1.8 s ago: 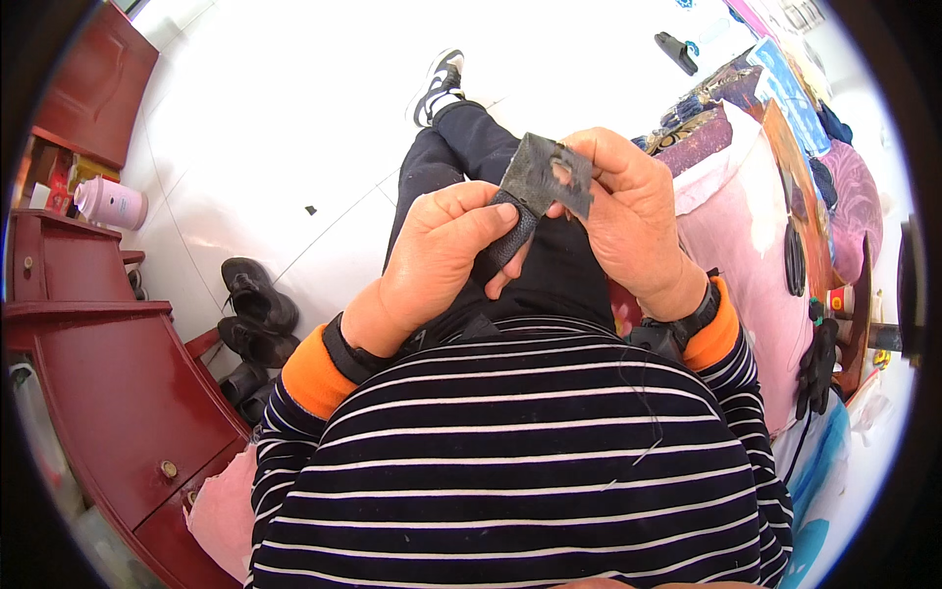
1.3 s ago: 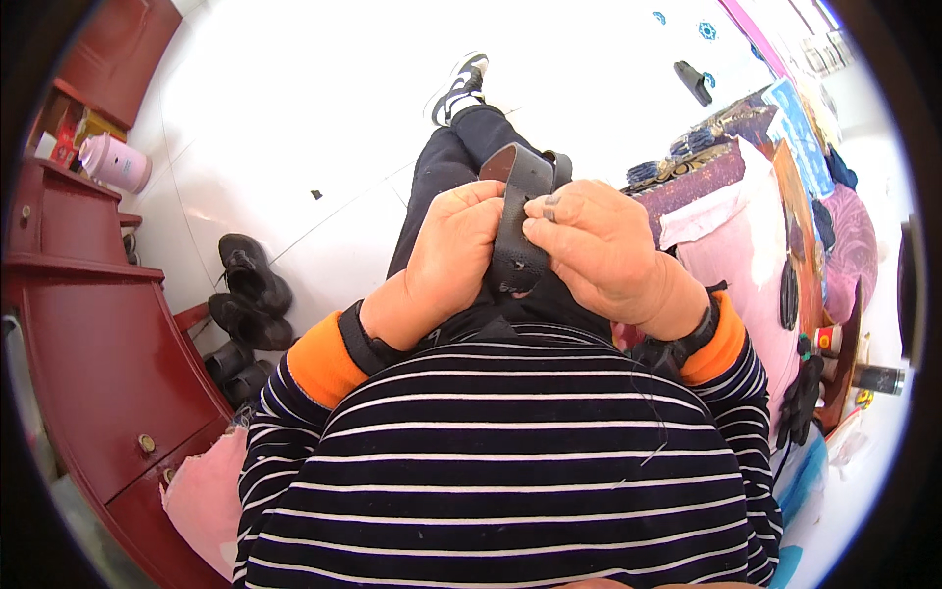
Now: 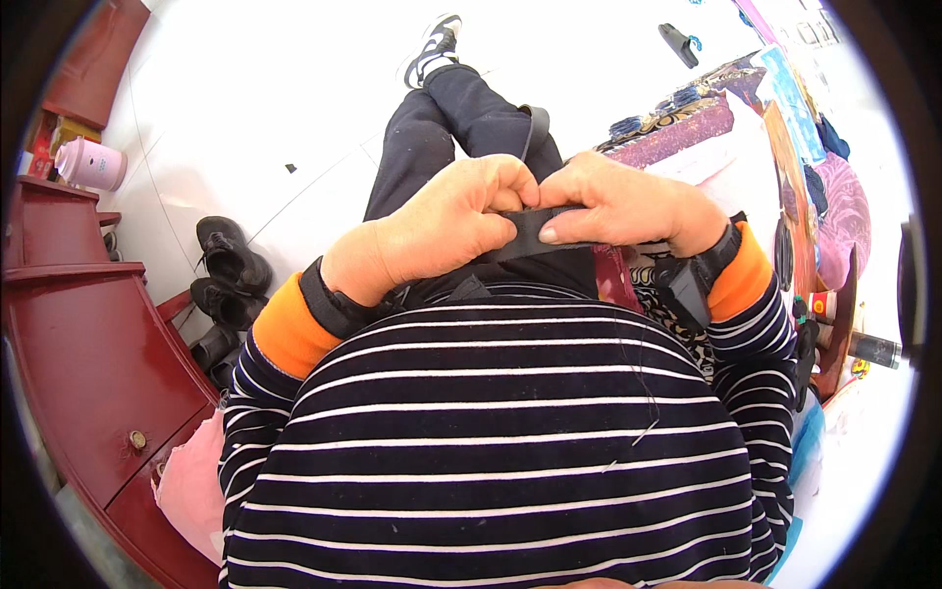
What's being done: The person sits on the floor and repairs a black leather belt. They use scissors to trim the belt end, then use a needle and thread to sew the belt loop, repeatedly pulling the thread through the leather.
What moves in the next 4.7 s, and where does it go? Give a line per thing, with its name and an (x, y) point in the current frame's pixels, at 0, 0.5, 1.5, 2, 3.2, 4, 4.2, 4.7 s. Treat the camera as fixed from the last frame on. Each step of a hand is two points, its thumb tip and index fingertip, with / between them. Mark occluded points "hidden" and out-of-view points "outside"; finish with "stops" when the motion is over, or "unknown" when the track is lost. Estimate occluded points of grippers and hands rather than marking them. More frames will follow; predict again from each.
black leather belt: (527, 231) (541, 221) (560, 234) (551, 245) (599, 266) (607, 261) (595, 232) (550, 186)
left hand: (507, 231)/(532, 206) (510, 202)/(515, 196) (530, 237)/(496, 245) (534, 251)/(497, 248) (539, 270)/(559, 261) (539, 268)/(567, 242) (541, 243)/(546, 225) (507, 200)/(511, 210)
right hand: (550, 234)/(540, 219) (590, 226)/(593, 223) (589, 252)/(595, 237) (561, 272)/(578, 258) (652, 298)/(657, 278) (663, 304)/(662, 280) (660, 261)/(670, 237) (641, 134)/(639, 128)

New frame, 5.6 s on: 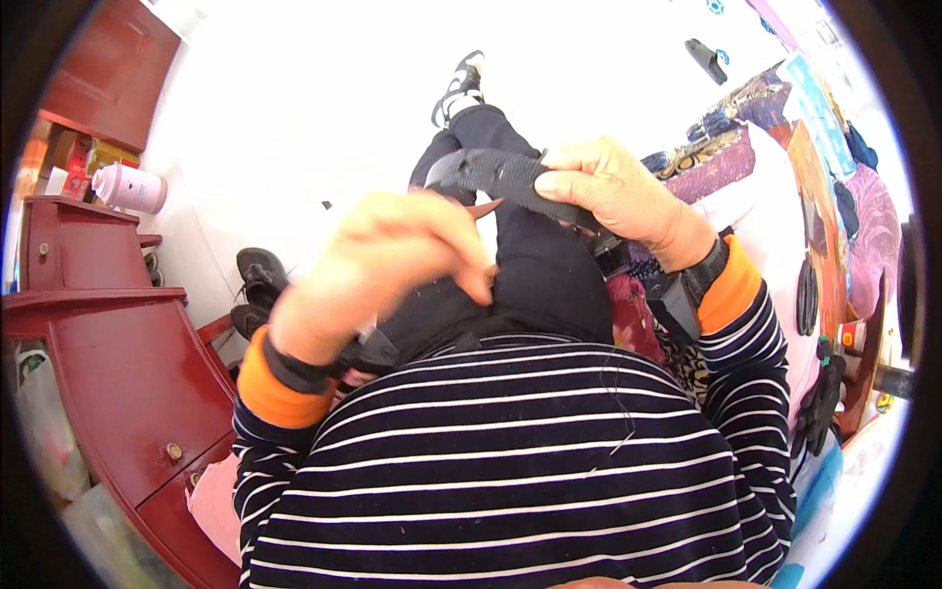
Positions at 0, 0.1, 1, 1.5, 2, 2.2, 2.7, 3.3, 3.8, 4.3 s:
black leather belt: (493, 172) (492, 145) (480, 176) (479, 194) (479, 201) stops
black-handled scissors: (805, 280) (805, 280) (805, 280) (805, 280) (805, 280) (805, 280) (805, 280) (805, 280) (805, 278) (830, 261)
left hand: (456, 254)/(488, 269) (495, 245)/(523, 233) (474, 211)/(488, 205) (466, 223)/(477, 236) (468, 228)/(475, 240) (472, 229)/(477, 242) (475, 228)/(485, 232) (469, 225)/(476, 236) (472, 222)/(477, 240) (474, 218)/(480, 236)
right hand: (541, 187)/(550, 209) (539, 157)/(544, 183) (496, 209)/(471, 215) (513, 195)/(502, 181) (495, 194)/(492, 197) (493, 189)/(490, 191) (493, 195)/(497, 201) (734, 207)/(736, 194) (811, 286)/(816, 275) (807, 267)/(812, 265)

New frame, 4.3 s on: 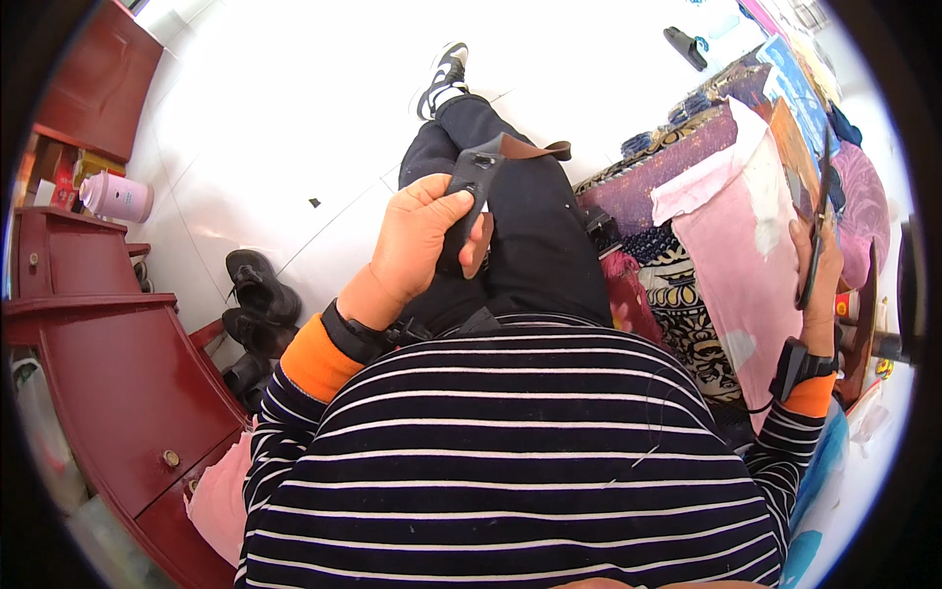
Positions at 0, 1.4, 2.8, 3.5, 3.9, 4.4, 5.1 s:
black leather belt: (474, 177) (478, 180) (491, 192) (493, 201) (492, 204) (486, 191) (490, 195)
black-handled scissors: (818, 224) (559, 238) (567, 233) (560, 224) (560, 224) (552, 220) (564, 232)
left hand: (467, 193)/(474, 210) (470, 201)/(478, 217) (480, 215)/(484, 230) (483, 218)/(492, 228) (484, 221)/(489, 235) stops
right hand: (796, 233)/(801, 230) (557, 277)/(589, 256) (562, 265)/(595, 261) (553, 261)/(584, 242) (555, 260)/(586, 244) (543, 260)/(580, 252) (558, 268)/(585, 270)

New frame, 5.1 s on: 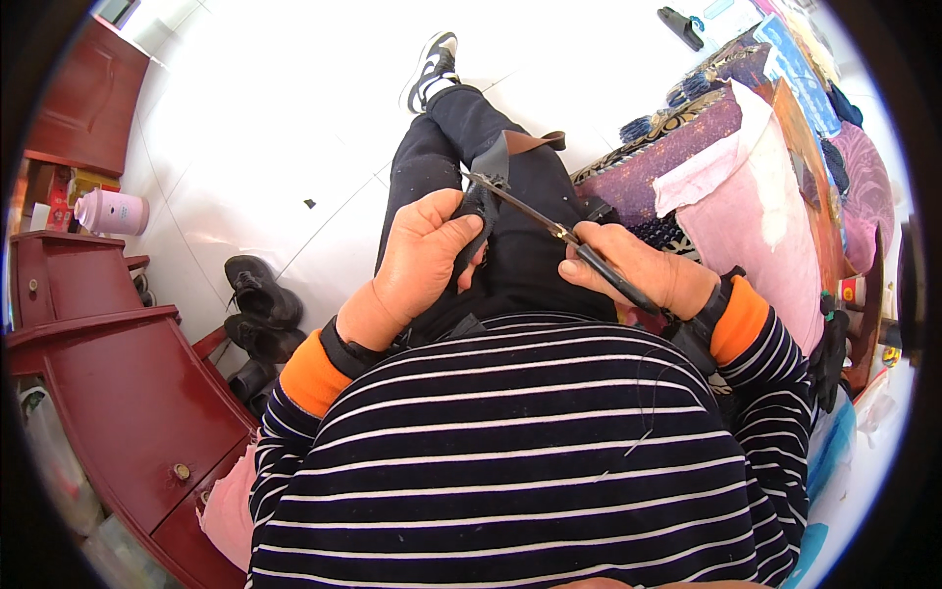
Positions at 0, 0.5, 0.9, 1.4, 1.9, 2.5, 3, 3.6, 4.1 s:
black leather belt: (483, 194) (484, 196) (506, 202) (492, 189) (491, 198) (489, 200) (486, 197) (490, 206) (490, 191)
black-handled scissors: (562, 233) (551, 224) (752, 90) (810, 202) stops
left hand: (477, 218)/(477, 236) (480, 217)/(479, 236) (495, 232)/(502, 243) (482, 215)/(492, 228) (497, 226)/(507, 224) (499, 228)/(512, 212) (499, 228)/(515, 204) (501, 236)/(509, 218) (486, 220)/(497, 224)
right hand: (557, 268)/(587, 266) (552, 263)/(584, 266) (739, 105)/(724, 131) (815, 204)/(823, 204) (511, 200)/(513, 187) (533, 216)/(528, 204) (529, 273)/(532, 252) (505, 190)/(510, 189) (517, 210)/(515, 206)

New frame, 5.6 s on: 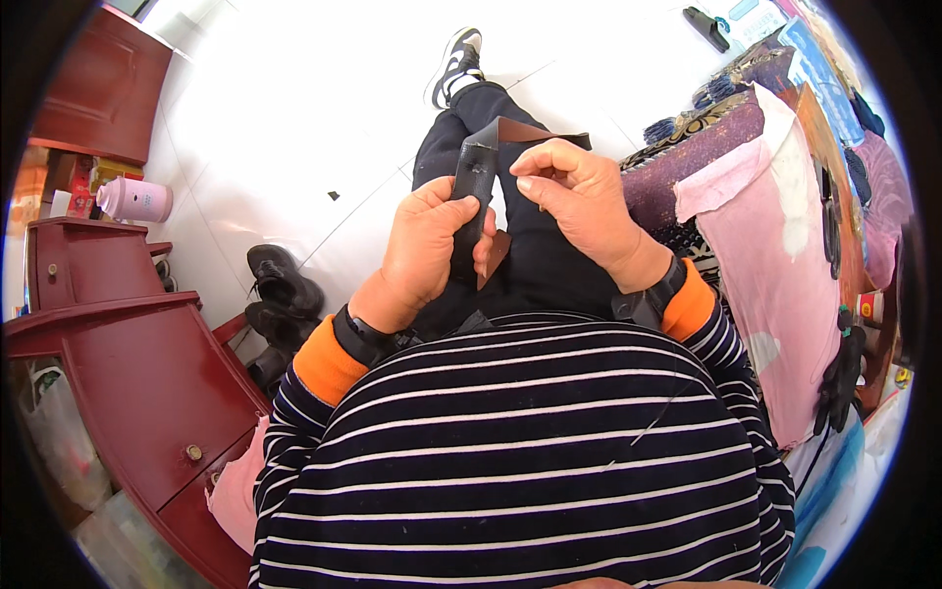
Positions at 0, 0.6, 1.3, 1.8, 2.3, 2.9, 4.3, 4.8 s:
black leather belt: (475, 174) (479, 176) (480, 182) (489, 181) (484, 181) (489, 193) stops
left hand: (472, 195)/(480, 205) (480, 201)/(493, 204) (490, 207)/(501, 206) (501, 215)/(504, 213) (498, 212)/(505, 211) (512, 233)/(507, 214) (497, 216)/(506, 213) (474, 194)/(490, 213)
right hand: (524, 182)/(517, 167) (498, 195)/(489, 165) (498, 193)/(491, 183) (504, 187)/(505, 191) (509, 189)/(500, 179) (503, 187)/(493, 186) (506, 187)/(505, 190) (496, 186)/(506, 201)

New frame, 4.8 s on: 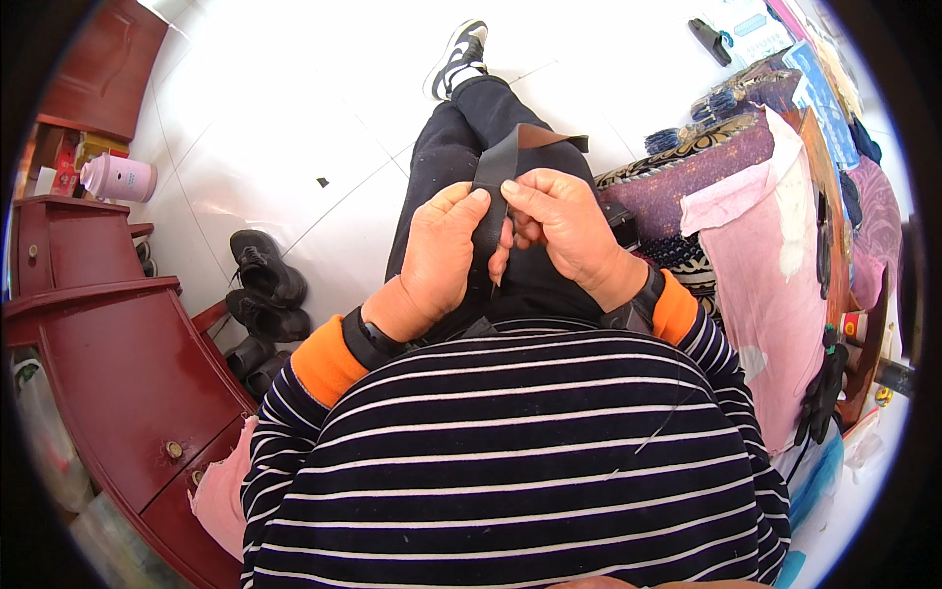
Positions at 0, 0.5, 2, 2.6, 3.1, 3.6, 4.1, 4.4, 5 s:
black leather belt: (493, 191) (508, 199) (532, 191) (528, 207) (512, 161) (505, 158) (513, 139) (512, 131) (520, 154)
left hand: (485, 193)/(500, 214) (487, 191)/(519, 221) (527, 189)/(509, 208) (514, 175)/(535, 192) (515, 186)/(532, 180) (525, 194)/(526, 168) (519, 158)/(525, 171) (508, 138)/(520, 146) (502, 152)/(517, 156)
right hand: (508, 186)/(516, 202) (520, 166)/(531, 182) (531, 213)/(527, 206) (545, 180)/(551, 211) (530, 133)/(554, 162) (515, 119)/(527, 143) (525, 111)/(538, 144) (526, 113)/(539, 147) (531, 150)/(534, 164)

